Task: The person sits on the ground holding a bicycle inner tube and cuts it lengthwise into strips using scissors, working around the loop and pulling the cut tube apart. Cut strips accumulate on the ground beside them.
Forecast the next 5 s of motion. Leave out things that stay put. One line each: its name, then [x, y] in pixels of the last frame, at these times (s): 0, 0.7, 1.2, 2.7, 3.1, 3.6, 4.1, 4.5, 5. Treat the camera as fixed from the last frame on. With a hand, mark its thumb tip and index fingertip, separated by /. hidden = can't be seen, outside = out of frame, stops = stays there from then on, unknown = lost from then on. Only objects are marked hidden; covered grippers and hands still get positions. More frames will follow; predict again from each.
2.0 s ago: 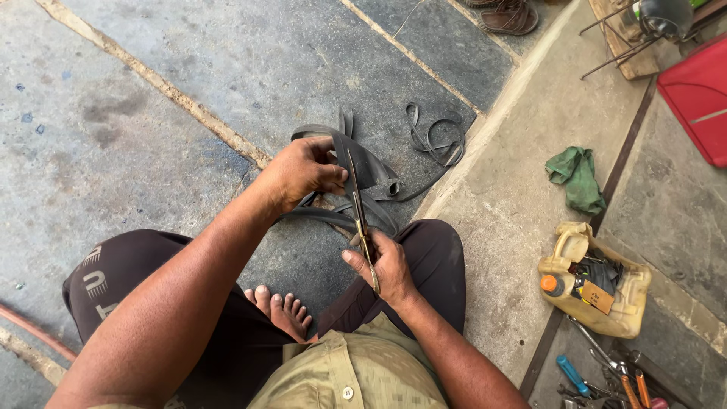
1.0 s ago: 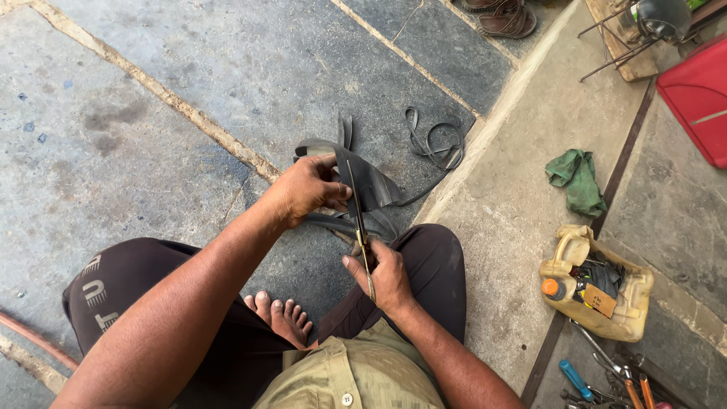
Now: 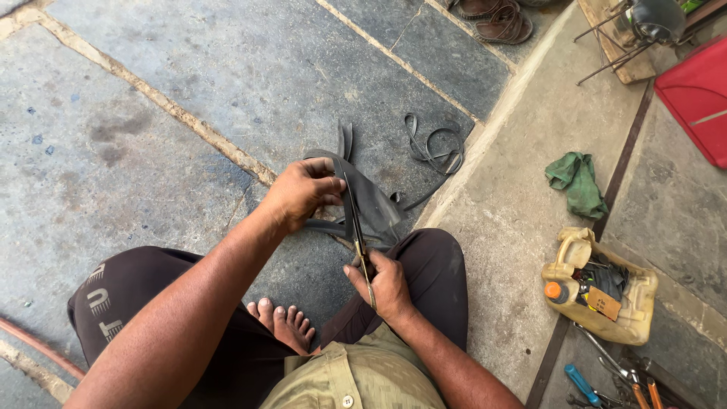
black rubber inner tube: [363, 195] [360, 187] [357, 190] [353, 182] [351, 186] [355, 187] [356, 185] [348, 181] [349, 184]
left hand: [343, 183]/[348, 176] [346, 186]/[354, 175] [338, 190]/[346, 182] [340, 199]/[349, 175] [338, 196]/[347, 183] [339, 204]/[348, 181] [343, 204]/[353, 185] [334, 192]/[341, 172] [337, 202]/[344, 176]

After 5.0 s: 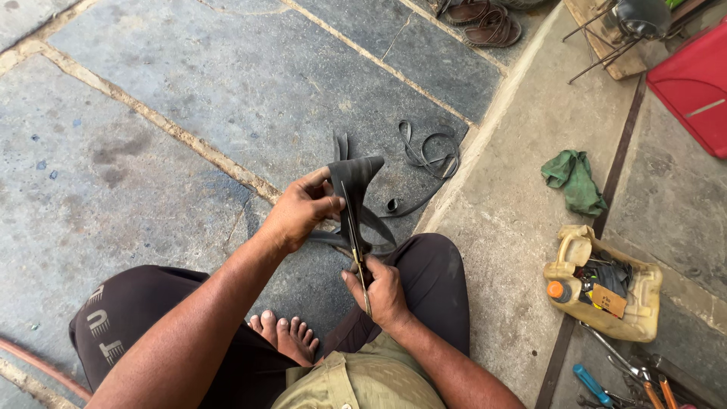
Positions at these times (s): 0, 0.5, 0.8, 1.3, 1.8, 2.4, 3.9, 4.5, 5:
left hand: [341, 204]/[348, 177] [344, 209]/[350, 171] [339, 193]/[343, 163] [342, 202]/[347, 171] [344, 208]/[351, 170] [347, 211]/[357, 178] [333, 189]/[339, 173] [336, 191]/[342, 174] [340, 198]/[347, 177]

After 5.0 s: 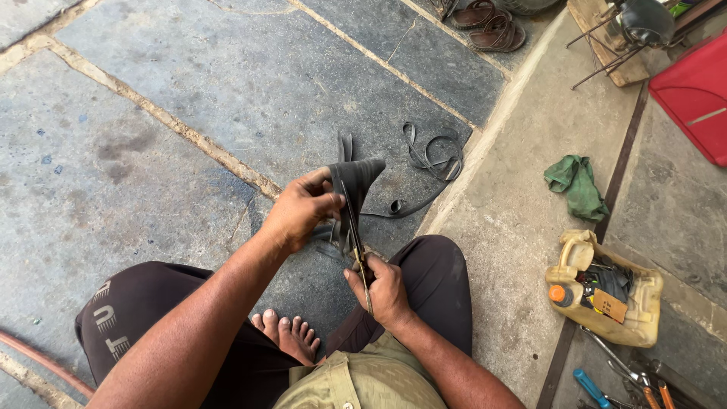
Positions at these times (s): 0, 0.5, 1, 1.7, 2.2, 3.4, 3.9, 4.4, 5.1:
left hand: [342, 200]/[349, 179] [347, 207]/[354, 175] [348, 211]/[356, 175] [347, 205]/[354, 168] [341, 193]/[346, 167] [341, 206]/[347, 183] [336, 196]/[341, 190] [331, 187]/[340, 175] [338, 199]/[345, 179]

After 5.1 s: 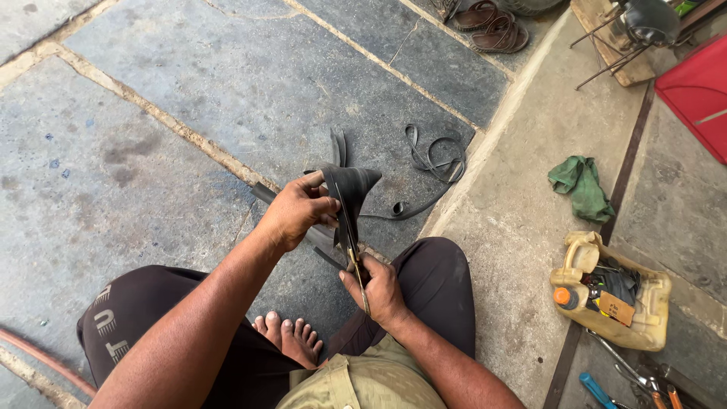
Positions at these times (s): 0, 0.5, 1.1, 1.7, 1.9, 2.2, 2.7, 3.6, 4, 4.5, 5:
left hand: [337, 203]/[344, 183] [330, 195]/[339, 177] [336, 206]/[343, 183] [341, 211]/[347, 190] [339, 207]/[346, 189] [332, 198]/[341, 189] [332, 207]/[341, 191] [326, 194]/[336, 186] [341, 209]/[346, 197] [334, 202]/[341, 191] [320, 189]/[328, 186]

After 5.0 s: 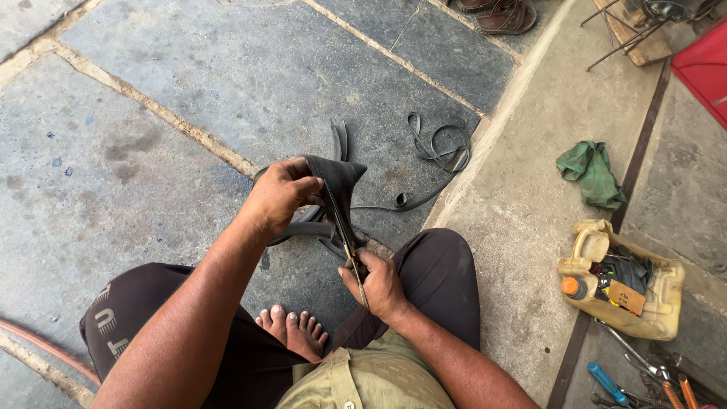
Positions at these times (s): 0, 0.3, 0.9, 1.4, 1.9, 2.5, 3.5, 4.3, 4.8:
black rubber inner tube: [337, 184] [348, 195] [346, 191] [341, 191] [347, 195] [348, 196] [348, 196] [349, 200] [341, 197]
left hand: [320, 181]/[329, 178] [330, 201]/[336, 189] [332, 195]/[337, 187] [326, 186]/[331, 182] [332, 202]/[335, 190] [334, 205]/[336, 191] [331, 199]/[333, 194] [332, 202]/[337, 194] [320, 186]/[328, 181]

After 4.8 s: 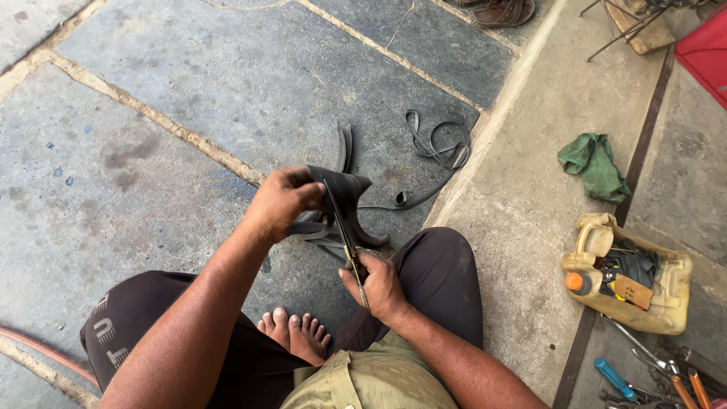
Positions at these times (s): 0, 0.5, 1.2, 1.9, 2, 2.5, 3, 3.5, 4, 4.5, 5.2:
left hand: [322, 186]/[329, 180] [330, 202]/[334, 192] [331, 204]/[335, 194] [324, 201]/[330, 191] [329, 203]/[335, 191] [319, 191]/[326, 187] [328, 203]/[334, 192] [317, 188]/[322, 186] [326, 198]/[332, 190] [319, 196]/[327, 186] [318, 191]/[325, 185]

